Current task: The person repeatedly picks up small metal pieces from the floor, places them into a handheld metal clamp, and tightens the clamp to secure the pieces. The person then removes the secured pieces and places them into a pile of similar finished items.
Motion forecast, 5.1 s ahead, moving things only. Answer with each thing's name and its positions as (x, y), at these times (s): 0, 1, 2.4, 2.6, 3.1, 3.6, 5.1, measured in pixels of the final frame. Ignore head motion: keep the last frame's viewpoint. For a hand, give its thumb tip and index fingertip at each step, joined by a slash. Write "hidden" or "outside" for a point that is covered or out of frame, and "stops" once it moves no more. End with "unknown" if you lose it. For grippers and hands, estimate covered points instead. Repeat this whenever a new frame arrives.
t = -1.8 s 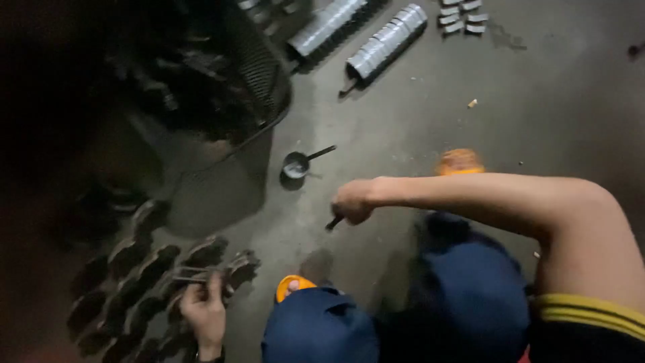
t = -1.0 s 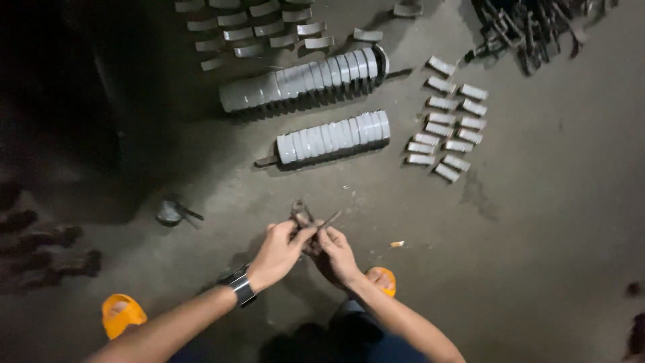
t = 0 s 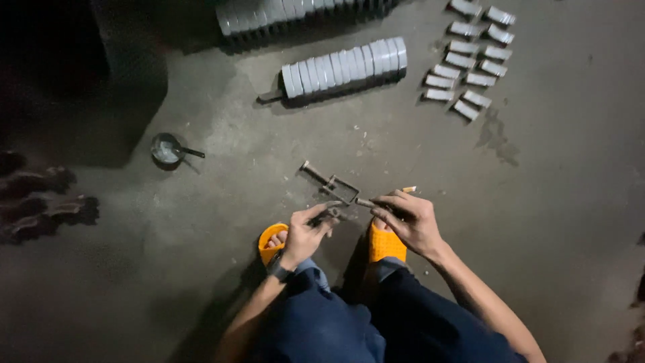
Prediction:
long-bolt metal clamp: hidden hidden hidden hidden outside (445, 143) (378, 60)
slim rusty metal clamp: (331, 214) (266, 167) (251, 176) stops
dark metal screw clamp: (378, 206) (337, 182) (564, 48) outside hidden hidden hidden
curved metal brake shoe: (319, 219) hidden (349, 208) (395, 198) (378, 182) (427, 183) (382, 102)
curved grey brake lining: (438, 95) (438, 95) (438, 95) (438, 95) (438, 95) (438, 95) (445, 107)
left hand: (336, 217)/(336, 214) (246, 183)/(245, 186) (353, 195)/(356, 202) (405, 197)/(399, 192) (370, 174)/(358, 162) (444, 166)/(447, 179) (397, 111)/(379, 72)
right hand: (374, 210)/(374, 203) (331, 200)/(335, 174) (555, 57)/(556, 47) outside outside (447, 126)/(430, 134) (478, 135)/(486, 136)

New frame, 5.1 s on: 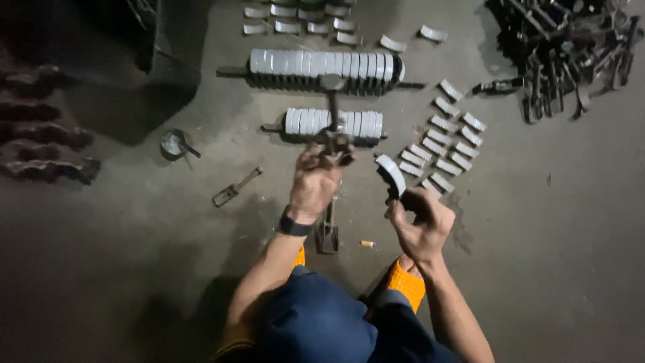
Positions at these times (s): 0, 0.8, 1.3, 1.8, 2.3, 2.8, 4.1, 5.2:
long-bolt metal clamp: (334, 121) (366, 157) (362, 153) (330, 174) (328, 170) (342, 166) (358, 170) (301, 175)
curved metal brake shoe: (331, 151) (349, 170) (344, 170) (317, 176) (306, 174) (310, 173) (340, 181) (309, 184)
curved grey brake lining: (391, 173) (350, 163) (350, 168) (318, 176) (315, 172) (326, 163) (356, 179) hidden
curved grey brake lining: (448, 167) (448, 167) (448, 167) (448, 167) (437, 151) (359, 184) (365, 184) hidden
left hand: (341, 161)/(333, 129) (344, 157)/(356, 159) (342, 147)/(349, 164) (309, 172)/(322, 163) (297, 169)/(311, 162) (306, 168)/(320, 157) (336, 164)/(339, 170) (292, 167)/(296, 168)
right hand: (394, 197)/(399, 200) (352, 154)/(347, 141) (351, 159)/(356, 127) (391, 169)/(387, 159) (407, 172)/(407, 164) (335, 197)/(351, 191) (346, 171)/(358, 155) (597, 110)/(601, 108)

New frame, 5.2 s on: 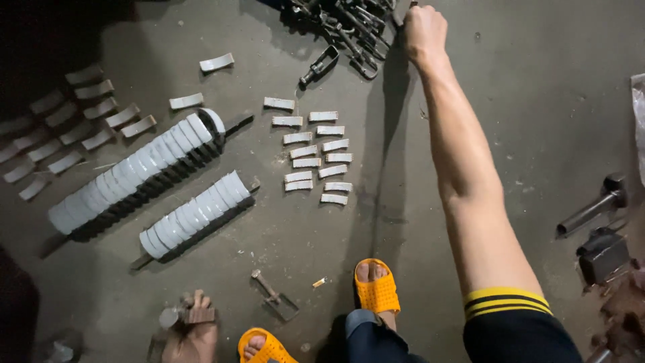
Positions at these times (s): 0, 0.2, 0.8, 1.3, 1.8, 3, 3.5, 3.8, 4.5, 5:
long-bolt metal clamp: (183, 317) (174, 318) outside (103, 348) (129, 339) (135, 308) (99, 348) outside outside outside
curved metal brake shoe: (200, 317) (185, 325) outside outside (164, 355) (153, 340) outside outside outside outside
curved grey brake lining: hidden hidden (144, 361) (159, 345) hidden hidden hidden outside outside outside
curved steel band: (412, 10) (401, 35) outside outside (324, 228) (379, 118) stops
short curved steel band: hidden hidden hidden hidden hidden (189, 323) outside outside outside outside
left hand: (166, 321)/(173, 316) (157, 325)/(173, 297) outside outside/(111, 362) (141, 357)/(138, 340) (128, 341)/(142, 335) outside outside outside outside
right hand: (413, 27)/(415, 23) (387, 72)/(379, 79) outside outside (300, 238)/(305, 233) (204, 326)/(203, 317) outside outside outside outside

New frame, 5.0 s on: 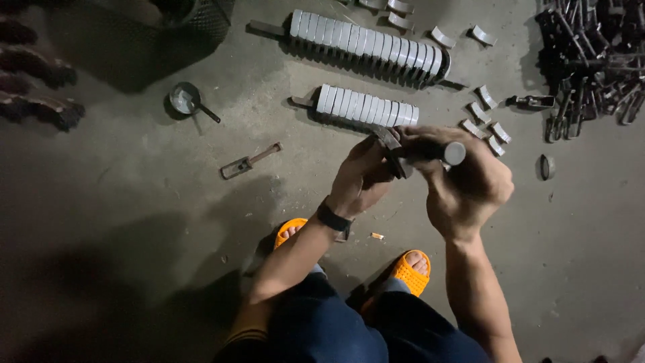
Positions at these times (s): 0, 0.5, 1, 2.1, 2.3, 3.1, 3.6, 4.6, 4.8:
long-bolt metal clamp: (423, 151) (416, 160) (419, 174) (426, 172) (420, 175) (415, 184) (433, 182) (440, 180) (440, 182)
curved metal brake shoe: (390, 154) (380, 150) (388, 163) (399, 150) (394, 157) (391, 169) (400, 177) (393, 172) (394, 172)
curved grey brake lining: (393, 152) hidden hidden hidden hidden hidden (406, 173) (399, 170) (401, 170)
curved grey brake lining: (398, 156) hidden hidden hidden hidden hidden (409, 174) (402, 172) (404, 172)
short curved steel band: (390, 144) (389, 149) (395, 165) (406, 150) (401, 157) (396, 168) (409, 170) (402, 166) (405, 166)
left hand: (387, 134)/(391, 137) (393, 155)/(397, 141) (400, 173)/(403, 158) (412, 158)/(412, 150) (405, 164)/(406, 156) (384, 185)/(398, 155) (421, 196)/(412, 179) (406, 178)/(405, 173) (408, 179)/(407, 169)
right hand: (406, 151)/(426, 144) (442, 157)/(448, 195) (436, 173)/(434, 200) (442, 182)/(441, 182) (437, 180)/(433, 194) (429, 194)/(430, 196) (437, 186)/(449, 184) (391, 184)/(401, 188) (389, 185)/(399, 189)

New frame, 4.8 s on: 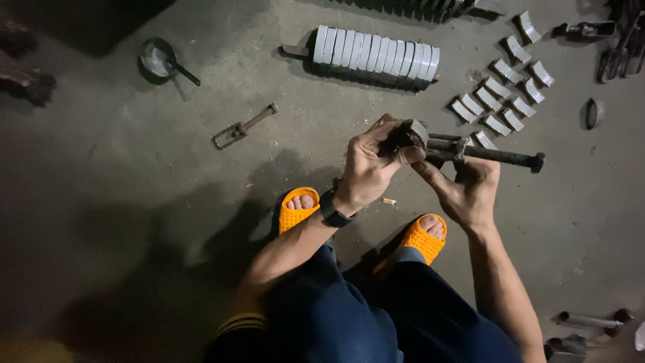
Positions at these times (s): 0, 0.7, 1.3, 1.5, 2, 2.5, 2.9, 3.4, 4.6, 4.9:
long-bolt metal clamp: (464, 151) (443, 138) (430, 138) (428, 149) (415, 156) (398, 168) (377, 137) (283, 169) (342, 195) (343, 194)
wide dark metal clamp: (359, 190) (359, 190) (359, 190) (359, 190) (359, 190) (359, 190) (359, 190) (342, 179) (469, 200) (468, 196)
curved metal brake shoe: (405, 140) (387, 129) (389, 125) (396, 130) (397, 133) (387, 146) (355, 118) (308, 139) (384, 179) (385, 178)
curved grey brake lining: (413, 138) hidden hidden hidden hidden hidden (355, 127) (301, 145) (374, 178) (377, 177)
curved grey brake lining: (417, 140) hidden hidden hidden hidden hidden (357, 132) (296, 145) (370, 178) (373, 176)
short curved steel band: (418, 132) (396, 127) (399, 121) (406, 128) hidden hidden hidden hidden hidden hidden
left hand: (422, 149)/(422, 136) (401, 141)/(402, 121) (406, 131)/(407, 116) (415, 138)/(416, 123) (384, 161)/(394, 137) (375, 164)/(386, 142) (355, 141)/(342, 119) (291, 137)/(308, 138) (364, 169)/(377, 157) (374, 165)/(384, 157)
right hand: (399, 156)/(411, 161) (590, 144)/(576, 123) (456, 145)/(455, 143) (443, 163)/(447, 172) (423, 173)/(428, 179) (409, 179)/(409, 192) (389, 160)/(380, 176) (347, 196)/(358, 184) (479, 188)/(478, 172) (482, 188)/(476, 173)

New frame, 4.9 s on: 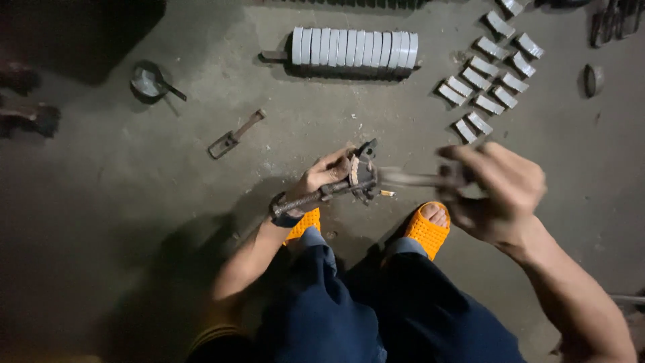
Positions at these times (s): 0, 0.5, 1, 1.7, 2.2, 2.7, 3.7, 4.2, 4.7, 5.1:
long-bolt metal clamp: (326, 192) (335, 186) (338, 183) (344, 180) (372, 159) (371, 162) (214, 251) (240, 202) (397, 185) (405, 188)
slim rusty metal clamp: (235, 135) (235, 135) (235, 135) (235, 135) (235, 135) (235, 135) (223, 139) (276, 117) (429, 220) (418, 224)
wide dark metal clamp: (433, 180) (413, 168) (459, 192) (423, 189) (409, 168) (409, 168) hidden hidden hidden hidden
curved metal brake shoe: (365, 171) (369, 160) (358, 144) (359, 140) (360, 136) (355, 145) (211, 239) (233, 187) (398, 176) (405, 175)
curved grey brake lining: (357, 171) (363, 160) (351, 152) (354, 149) (362, 142) hidden hidden hidden hidden hidden
curved grey brake lining: (353, 171) (359, 161) (348, 155) (351, 151) (363, 146) hidden hidden hidden hidden hidden
left hand: (350, 160)/(364, 152) (362, 148)/(377, 154) (347, 153)/(342, 164) (348, 141)/(348, 162) (368, 149)/(359, 133) (350, 162)/(349, 137) (227, 238)/(221, 239) (256, 192)/(243, 189) (379, 179)/(383, 171) (388, 186)/(393, 182)
right hand: (448, 171)/(438, 157) (433, 173)/(424, 156) (439, 203)/(449, 175) (425, 190)/(418, 162) (381, 177)/(382, 164) (383, 176)/(386, 175) (224, 136)/(225, 130) (259, 138)/(267, 124) (429, 241)/(393, 215) (428, 227)/(393, 238)

